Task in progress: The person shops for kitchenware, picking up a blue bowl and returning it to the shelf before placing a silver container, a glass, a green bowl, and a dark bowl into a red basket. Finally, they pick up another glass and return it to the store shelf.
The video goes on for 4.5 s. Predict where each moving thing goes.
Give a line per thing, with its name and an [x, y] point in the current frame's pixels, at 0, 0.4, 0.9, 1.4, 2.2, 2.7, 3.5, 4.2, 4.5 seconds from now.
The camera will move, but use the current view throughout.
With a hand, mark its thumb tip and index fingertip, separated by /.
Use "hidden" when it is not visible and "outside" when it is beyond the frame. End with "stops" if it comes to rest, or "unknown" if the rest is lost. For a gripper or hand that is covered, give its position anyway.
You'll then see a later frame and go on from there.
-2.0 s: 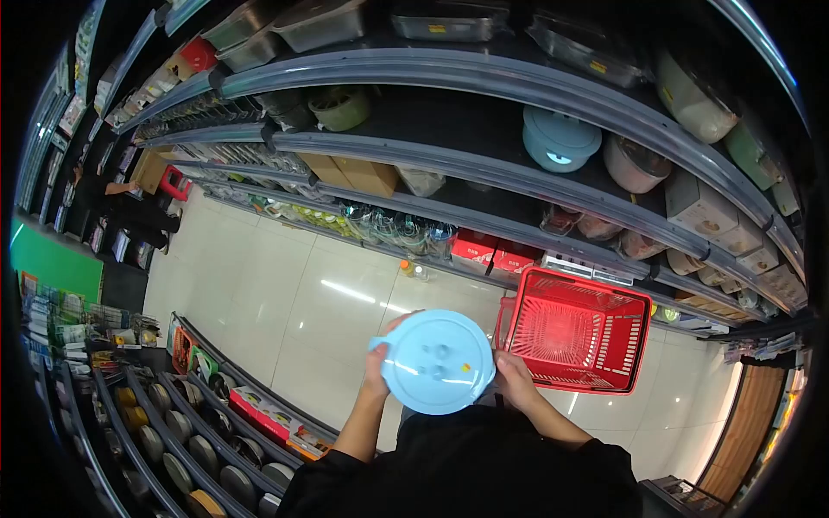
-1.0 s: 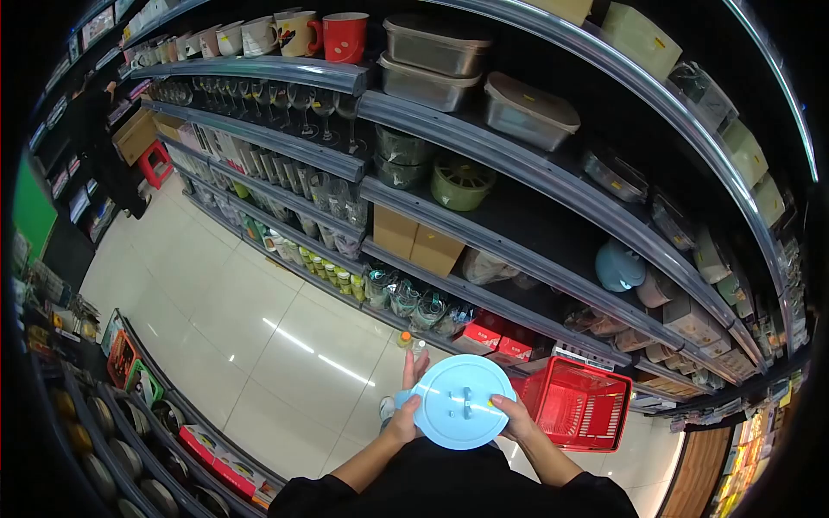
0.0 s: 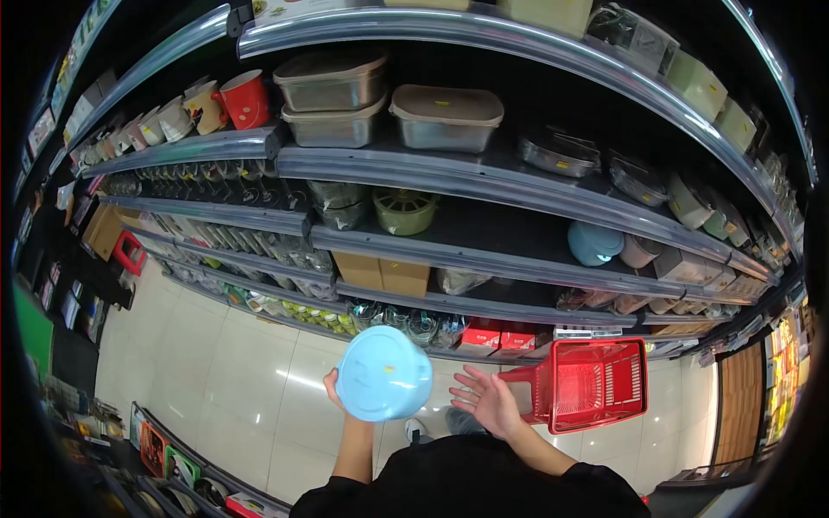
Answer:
blue bowl with handle and steel interior: [390, 376] [367, 376] [387, 393] [380, 388] [406, 398] [384, 377] [426, 412] [410, 433] [405, 433]
round blue lid: [380, 373] [360, 373] [402, 393] [372, 387] [412, 399] [385, 377] [433, 358] stops
left hand: [332, 372]/[359, 350] [311, 374]/[332, 348] [354, 384]/[374, 362] [353, 378]/[364, 356] [375, 386]/[395, 372] [358, 360]/[384, 347] [394, 387]/[424, 379] [373, 429]/[383, 414] [372, 430]/[380, 417]
right hand: [497, 373]/[465, 368] [487, 368]/[459, 369] [487, 368]/[462, 371] [493, 377]/[470, 381] [506, 381]/[486, 382] [511, 380]/[492, 380] [477, 349]/[450, 345] [457, 385]/[450, 390] [446, 382]/[447, 383]

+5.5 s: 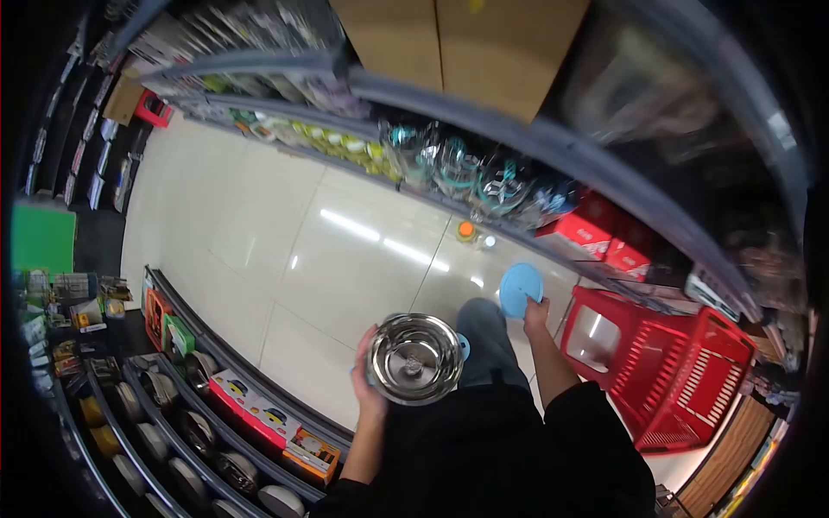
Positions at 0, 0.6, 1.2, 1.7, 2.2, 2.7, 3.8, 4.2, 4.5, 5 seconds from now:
blue bowl with handle and steel interior: [416, 359] outside hidden hidden hidden hidden [780, 372] hidden hidden hidden
left hand: [360, 358]/[375, 329] outside/[494, 449] unknown

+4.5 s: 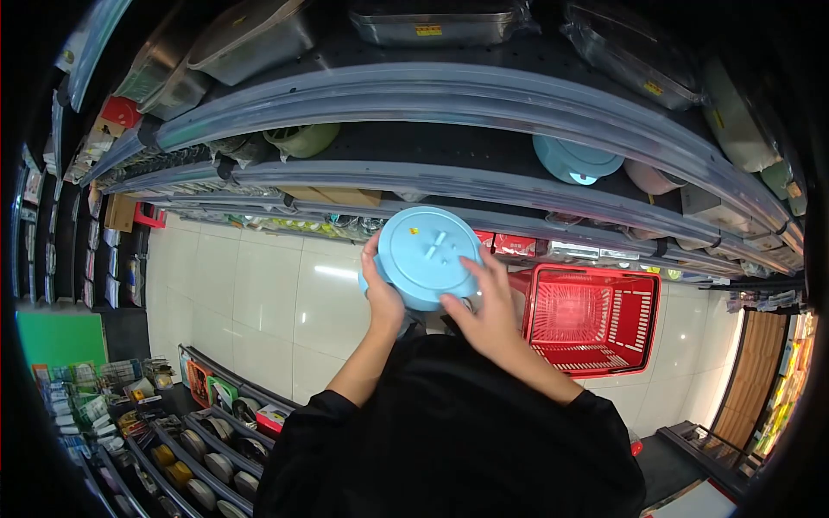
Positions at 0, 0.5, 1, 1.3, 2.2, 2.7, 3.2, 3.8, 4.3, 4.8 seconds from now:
blue bowl with handle and steel interior: [426, 265] [433, 311] [426, 280] [435, 254] [477, 196] [458, 142] [462, 137] stops
round blue lid: [430, 254] [439, 310] [449, 280] [461, 262] [478, 189] [462, 131] [466, 127] [459, 122] stops
plastic-wrapped silver container: [440, 21] [440, 21] [440, 21] [440, 21] [440, 21] [440, 21] [440, 21] [440, 21] [482, 7] [487, 3]
left hand: [360, 252]/[389, 233] [367, 253]/[422, 250] [429, 301]/[430, 248] [433, 283]/[431, 228] [417, 200]/[431, 174] [407, 91]/[422, 94] [413, 88]/[428, 87] [477, 161]/[475, 137] [522, 46]/outside [522, 41]/outside
right hand: [444, 305]/[466, 262] [456, 356]/[440, 297] [454, 283]/[464, 253] [478, 266]/[497, 241] [469, 234]/[507, 225] [448, 288]/[475, 266] [496, 364]/[510, 344] [555, 419]/[555, 405] [561, 423]/[561, 412] [568, 411]/[568, 399]

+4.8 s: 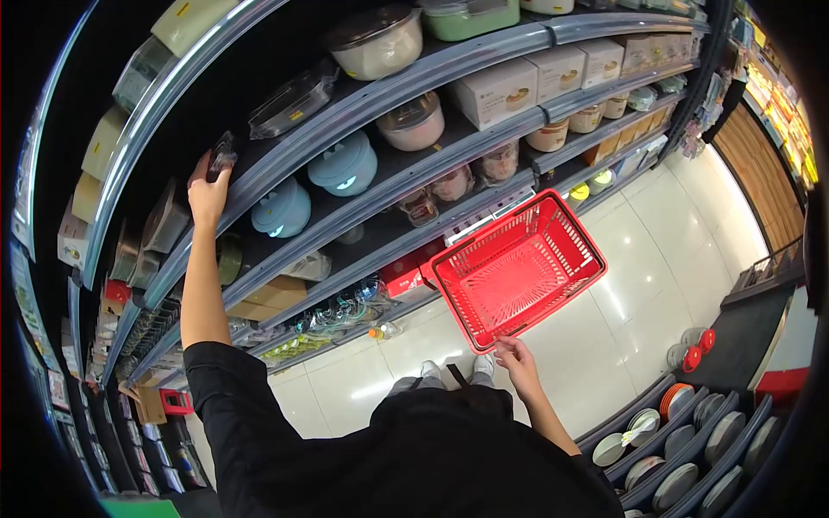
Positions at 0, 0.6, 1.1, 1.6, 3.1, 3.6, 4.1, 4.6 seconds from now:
plastic-wrapped silver container: [222, 155] [284, 288] [481, 289] [483, 295] hidden hidden hidden [397, 295]
steel container with beige lid: [126, 253] [126, 253] [126, 253] [126, 253] [126, 253] [126, 257] [163, 325] [315, 341]
left hand: [229, 165]/[210, 152] [320, 350]/[294, 315] [445, 362]/[438, 342] [385, 471]/[385, 477] [118, 279]/[102, 278] [112, 282]/[106, 279] [147, 345]/[137, 341] [294, 363]/[283, 347]
right hand: [502, 349]/[501, 340] [439, 336]/[431, 315] [489, 290]/[487, 287] [487, 294]/[489, 290] [341, 352]/[344, 347] [291, 347]/[293, 341] [264, 347]/[267, 341] [322, 348]/[337, 333]

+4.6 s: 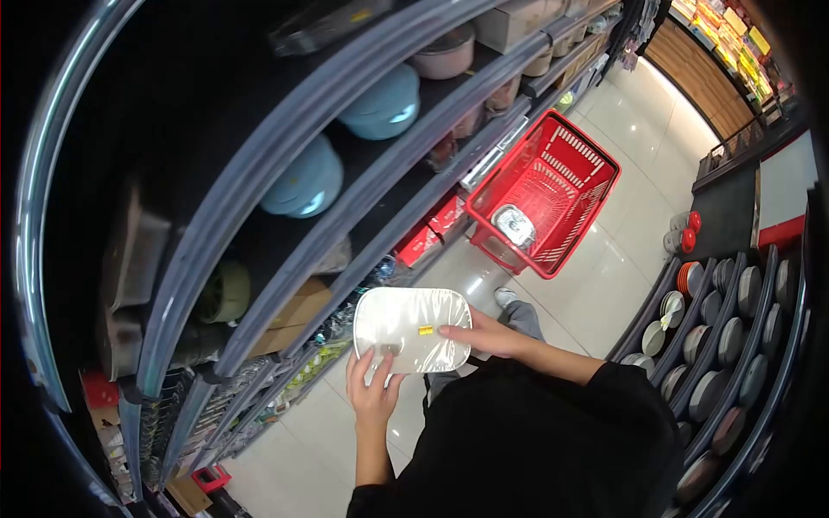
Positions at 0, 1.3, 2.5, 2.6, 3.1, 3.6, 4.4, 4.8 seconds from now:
steel container with beige lid: [412, 330] [512, 228] hidden hidden hidden hidden hidden [516, 224]
clear drinking glass: hidden hidden [157, 407] [157, 407] [161, 413] [163, 433] [269, 443] [371, 369]
left hand: [403, 371]/[386, 357] [524, 334]/[513, 326] [177, 437]/[174, 428] [165, 442]/[164, 433] [152, 426]/[152, 419] [158, 446]/[151, 432] [252, 439]/[269, 426] [354, 373]/[359, 348]
right hand: [446, 329]/[439, 306] [532, 245]/[528, 239] [412, 360]/[410, 351] [401, 380]/[399, 371] [391, 380]/[397, 366] [386, 386]/[389, 378] [268, 444]/[264, 431] [388, 364]/[385, 357]

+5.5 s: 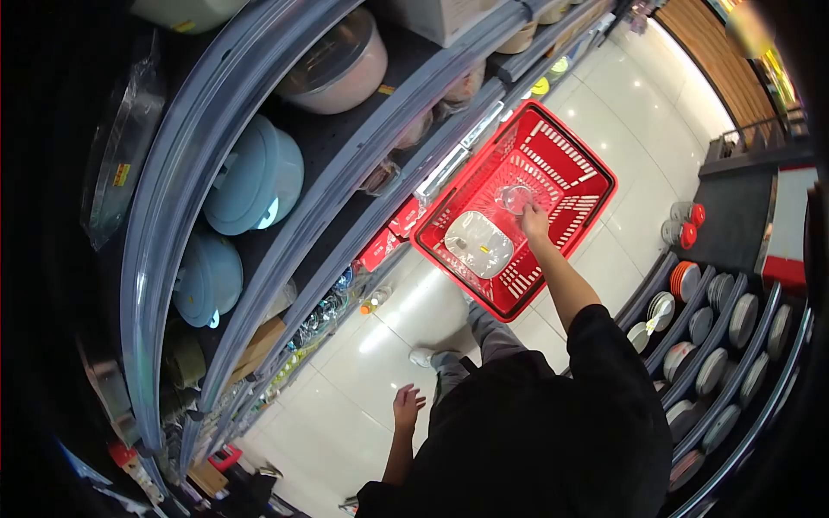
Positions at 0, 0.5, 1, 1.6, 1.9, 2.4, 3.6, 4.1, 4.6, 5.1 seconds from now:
clear drinking glass: [518, 201] [501, 213] stops
round glass bowl with green lid: hidden hidden hidden hidden hidden hidden [702, 43] [686, 261] [591, 296] [482, 249]
left hand: [414, 391]/[413, 385] [450, 412]/[449, 407] [506, 396]/[505, 391] [597, 361]/[594, 361] [590, 339]/[587, 338] [639, 258]/[631, 262] [742, 106]/[724, 94] [688, 286]/[672, 285] [618, 378]/[604, 375] [621, 385]/[625, 384]
right hand: [526, 204]/[522, 203] [507, 213]/[504, 215] [514, 237]/[514, 242] [628, 247]/[615, 235] [669, 122]/[654, 107] unknown

